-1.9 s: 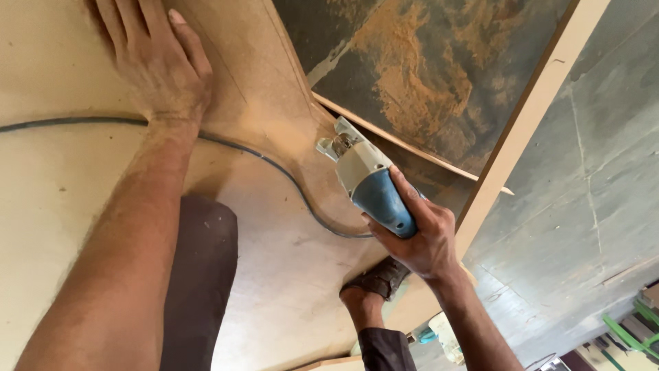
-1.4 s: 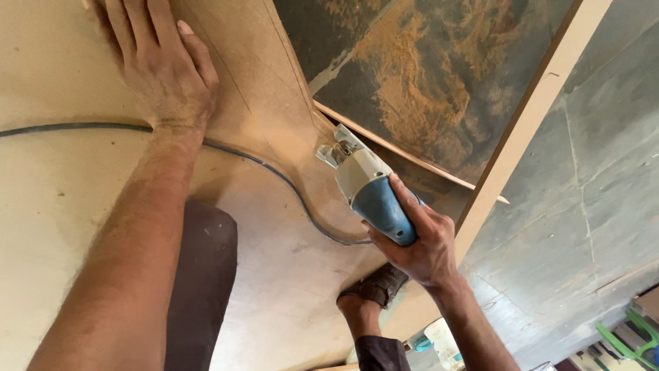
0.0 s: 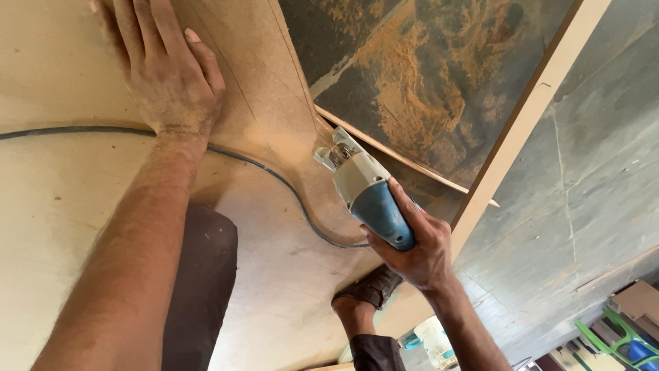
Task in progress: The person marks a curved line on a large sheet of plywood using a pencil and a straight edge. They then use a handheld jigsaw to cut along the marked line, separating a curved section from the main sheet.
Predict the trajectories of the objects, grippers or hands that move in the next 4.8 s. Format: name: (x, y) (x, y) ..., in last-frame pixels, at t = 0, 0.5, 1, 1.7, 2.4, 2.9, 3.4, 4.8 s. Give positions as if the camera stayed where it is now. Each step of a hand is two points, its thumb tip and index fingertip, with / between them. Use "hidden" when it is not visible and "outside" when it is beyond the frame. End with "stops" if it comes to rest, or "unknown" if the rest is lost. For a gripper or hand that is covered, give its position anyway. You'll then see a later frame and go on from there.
blue and grey corded jigsaw: (369, 192) (366, 190) (365, 189) (364, 187) (363, 185) (362, 184) (362, 182) (357, 175)
right hand: (368, 232)/(392, 178) (367, 232)/(392, 176) (366, 231)/(390, 175) (365, 228)/(390, 172) (365, 228)/(387, 170) (364, 228)/(387, 169) (365, 226)/(386, 169) (357, 221)/(381, 162)

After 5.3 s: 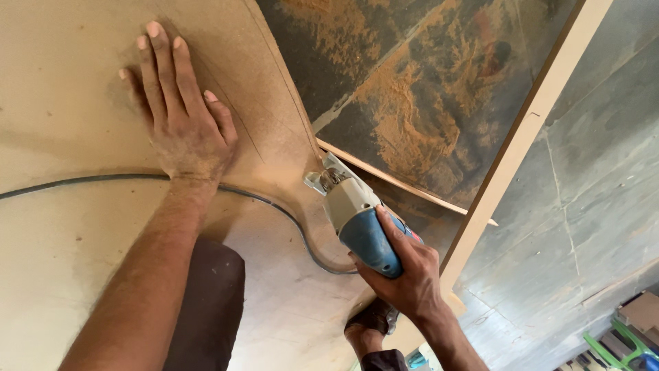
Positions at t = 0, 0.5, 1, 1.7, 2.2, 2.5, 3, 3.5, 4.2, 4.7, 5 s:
blue and grey corded jigsaw: (357, 216) (357, 215) (356, 215) (351, 213) (348, 213) (344, 213) (342, 216) (345, 212) (345, 206) stops
left hand: (202, 90)/(176, 43) (201, 92)/(175, 43) (201, 91)/(174, 42) (198, 90)/(173, 42) (199, 92)/(172, 42) (198, 91)/(170, 41) (199, 85)/(170, 31) (203, 87)/(176, 37) stops
right hand: (357, 259)/(379, 206) (356, 259)/(378, 204) (355, 259)/(378, 204) (353, 257)/(372, 202) (350, 256)/(371, 201) (345, 254)/(371, 201) (336, 250)/(374, 207) (336, 249)/(378, 206) (336, 244)/(379, 202) stops

